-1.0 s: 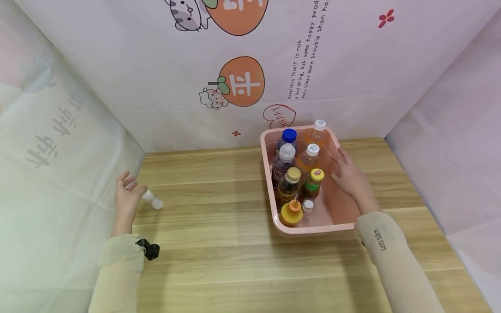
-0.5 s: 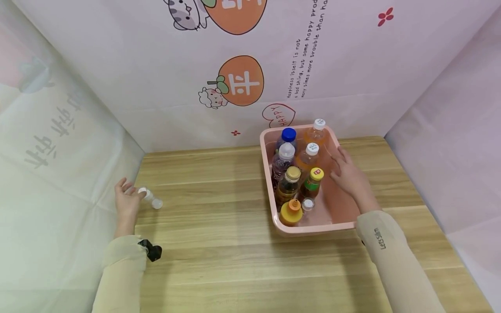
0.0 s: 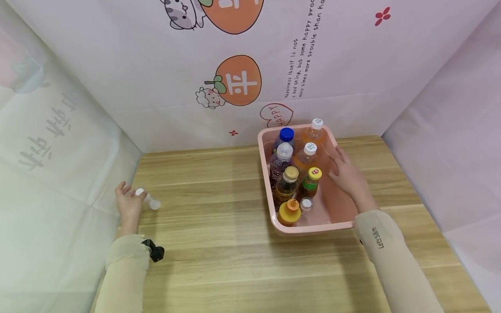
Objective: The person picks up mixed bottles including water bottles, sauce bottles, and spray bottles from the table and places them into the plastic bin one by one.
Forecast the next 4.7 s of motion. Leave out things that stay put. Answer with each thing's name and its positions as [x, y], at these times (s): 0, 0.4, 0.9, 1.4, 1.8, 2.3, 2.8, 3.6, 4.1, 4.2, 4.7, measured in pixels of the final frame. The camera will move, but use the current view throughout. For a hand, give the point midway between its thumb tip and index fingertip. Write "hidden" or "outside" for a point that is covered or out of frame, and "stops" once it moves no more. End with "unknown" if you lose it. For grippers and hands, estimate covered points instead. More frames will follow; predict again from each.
small clear bottle with white cap: [149, 199] [148, 199] [150, 196] [164, 176] [182, 161] [205, 153] [237, 152] [291, 173] [311, 188] [314, 190] [322, 199]
left hand: [138, 188] [139, 188] [139, 183] [154, 161] [172, 144] [199, 132] [236, 129] [303, 150] [329, 168] [333, 172] [341, 183]

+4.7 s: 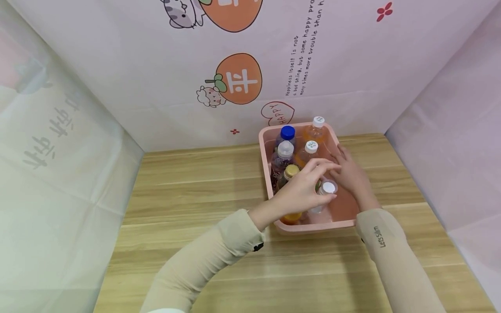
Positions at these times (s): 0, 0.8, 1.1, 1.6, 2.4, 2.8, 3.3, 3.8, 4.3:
small clear bottle with white cap: [323, 197] [329, 198] [331, 200] [330, 204] [326, 206] stops
left hand: [342, 181] [347, 183] [349, 187] [345, 190] [339, 194] [338, 197] stops

